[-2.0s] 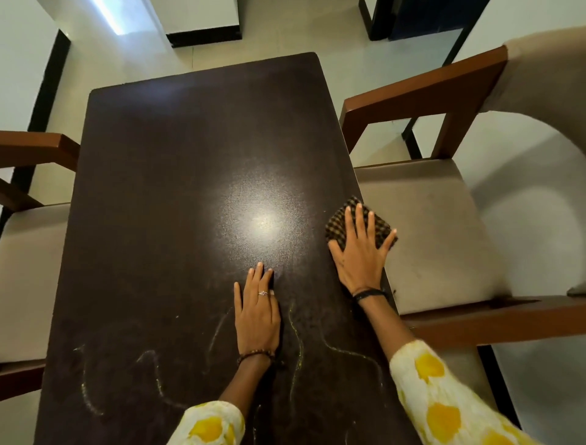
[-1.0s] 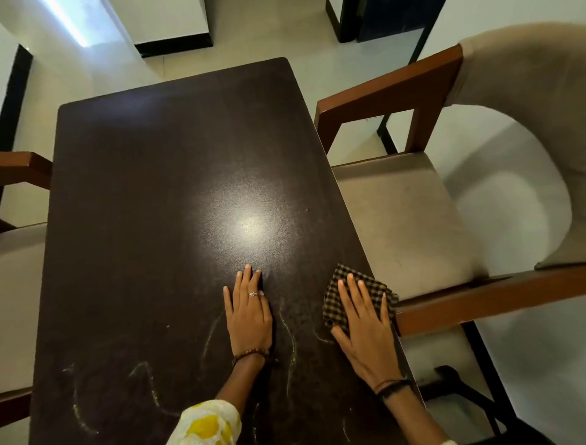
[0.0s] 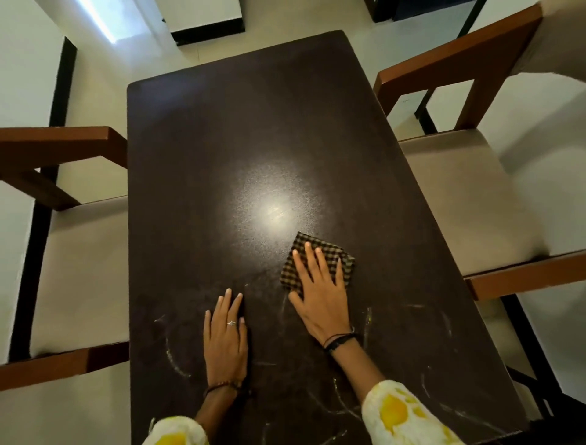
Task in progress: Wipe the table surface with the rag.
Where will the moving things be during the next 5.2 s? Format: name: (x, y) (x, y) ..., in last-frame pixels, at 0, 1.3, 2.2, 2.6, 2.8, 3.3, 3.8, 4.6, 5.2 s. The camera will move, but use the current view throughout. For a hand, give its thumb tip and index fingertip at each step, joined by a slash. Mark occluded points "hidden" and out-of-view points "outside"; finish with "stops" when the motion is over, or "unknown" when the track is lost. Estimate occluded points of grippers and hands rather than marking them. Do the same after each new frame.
brown checkered rag: (317, 263) (324, 272) (222, 281) (150, 260) (146, 268) (161, 317) (160, 302) (287, 274) (287, 285)
left hand: (242, 318)/(238, 294) (164, 349)/(165, 325) (143, 366)/(131, 344) (145, 364)/(129, 346) (141, 366)/(129, 347) (145, 366)/(133, 353) (142, 364)/(136, 349) (149, 369)/(139, 341) (265, 371)/(245, 339)
right hand: (293, 294)/(299, 262) (295, 294)/(307, 259) (197, 315)/(208, 279) (133, 288)/(122, 256) (131, 297)/(117, 267) (154, 356)/(144, 327) (148, 334)/(135, 304) (271, 296)/(265, 262) (277, 310)/(262, 278)

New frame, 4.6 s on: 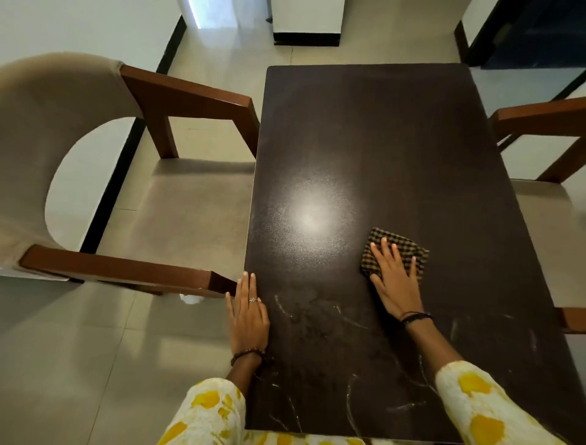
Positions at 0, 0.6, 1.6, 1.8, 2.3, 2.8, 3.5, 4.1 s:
brown checkered rag: (394, 256) (392, 266) (528, 263) (532, 280) (528, 271) (538, 317) (481, 311) (472, 311)
left hand: (258, 301)/(250, 277) (363, 331)/(349, 299) (457, 354)/(441, 319) (456, 353)/(440, 319) (458, 353)/(440, 319) (459, 353)/(438, 320) (354, 351)/(345, 317) (301, 348)/(293, 312)
right hand: (373, 272)/(374, 242) (378, 285)/(371, 254) (515, 282)/(509, 250) (515, 294)/(513, 264) (512, 284)/(508, 255) (527, 334)/(519, 300) (458, 322)/(462, 294) (445, 314)/(466, 305)

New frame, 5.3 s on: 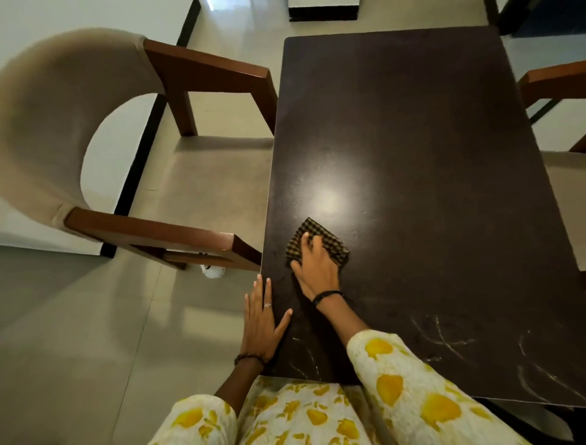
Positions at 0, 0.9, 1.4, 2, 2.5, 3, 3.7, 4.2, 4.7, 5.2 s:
brown checkered rag: (317, 245) (303, 268) (275, 247) (391, 260) (470, 258) (504, 269) (570, 332) (583, 299) (570, 324) (455, 312)
left hand: (291, 307)/(267, 278) (285, 311)/(259, 286) (284, 310)/(259, 287) (365, 338)/(346, 314) (428, 341)/(406, 316) (465, 357)/(451, 320) (476, 351)/(461, 318) (476, 353)/(462, 319) (410, 353)/(397, 319) (348, 355)/(341, 320)
right hand: (292, 258)/(307, 233) (309, 291)/(289, 275) (281, 259)/(261, 262) (411, 274)/(385, 283) (482, 267)/(456, 275) (518, 287)/(489, 284) (551, 355)/(547, 321) (562, 317)/(572, 286) (537, 322)/(569, 307) (428, 319)/(451, 292)

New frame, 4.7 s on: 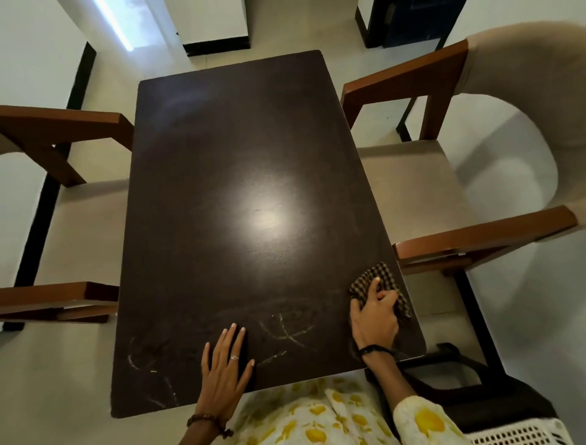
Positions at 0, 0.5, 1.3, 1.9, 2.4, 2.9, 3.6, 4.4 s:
brown checkered rag: (379, 292) (287, 306) (218, 325) (159, 329) (172, 314) (151, 350) (133, 333) (328, 293)
left hand: (250, 355)/(242, 325) (198, 373)/(196, 340) (161, 373)/(150, 336) (142, 399)/(111, 353) (134, 401)/(106, 362) (130, 403)/(102, 369) (130, 402)/(99, 375) (255, 375)/(231, 354)
right hand: (355, 297)/(380, 278) (266, 319)/(284, 288) (194, 339)/(213, 306) (135, 351)/(148, 314) (147, 334)/(159, 300) (145, 377)/(128, 353) (133, 351)/(113, 345) (340, 310)/(313, 309)

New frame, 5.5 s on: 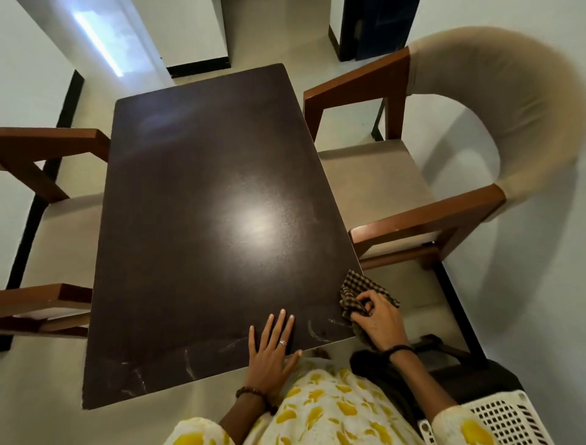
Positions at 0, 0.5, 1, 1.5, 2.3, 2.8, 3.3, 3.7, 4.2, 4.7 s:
brown checkered rag: (364, 301) (325, 323) (352, 314) (270, 332) (258, 353) (162, 370) (157, 361) (152, 355) (113, 363) (106, 379)
left hand: (299, 345)/(288, 317) (272, 352)/(256, 325) (267, 353)/(255, 326) (211, 370)/(211, 338) (131, 396)/(130, 350) (125, 398)/(131, 356) (103, 402)/(104, 354) (92, 407)/(83, 357) (102, 398)/(96, 370) (102, 415)/(100, 390)
right hand: (350, 314)/(357, 302) (306, 331)/(321, 318) (339, 322)/(350, 311) (244, 343)/(266, 326) (235, 357)/(256, 351) (145, 389)/(157, 373) (130, 368)/(156, 350) (131, 365)/(155, 340) (89, 388)/(97, 349) (95, 411)/(76, 393)

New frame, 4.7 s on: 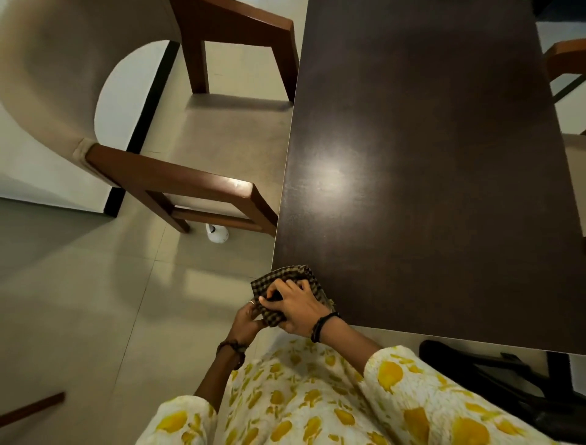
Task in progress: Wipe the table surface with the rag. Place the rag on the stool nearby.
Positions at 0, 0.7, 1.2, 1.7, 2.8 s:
brown checkered rag: (288, 293) (417, 317) (533, 334) outside outside
left hand: (273, 321)/(270, 298) (383, 358)/(359, 312) (453, 380)/(472, 322) (502, 371)/(509, 321) outside
right hand: (279, 318)/(260, 295) (416, 340)/(385, 324) (526, 353)/(496, 328) outside outside

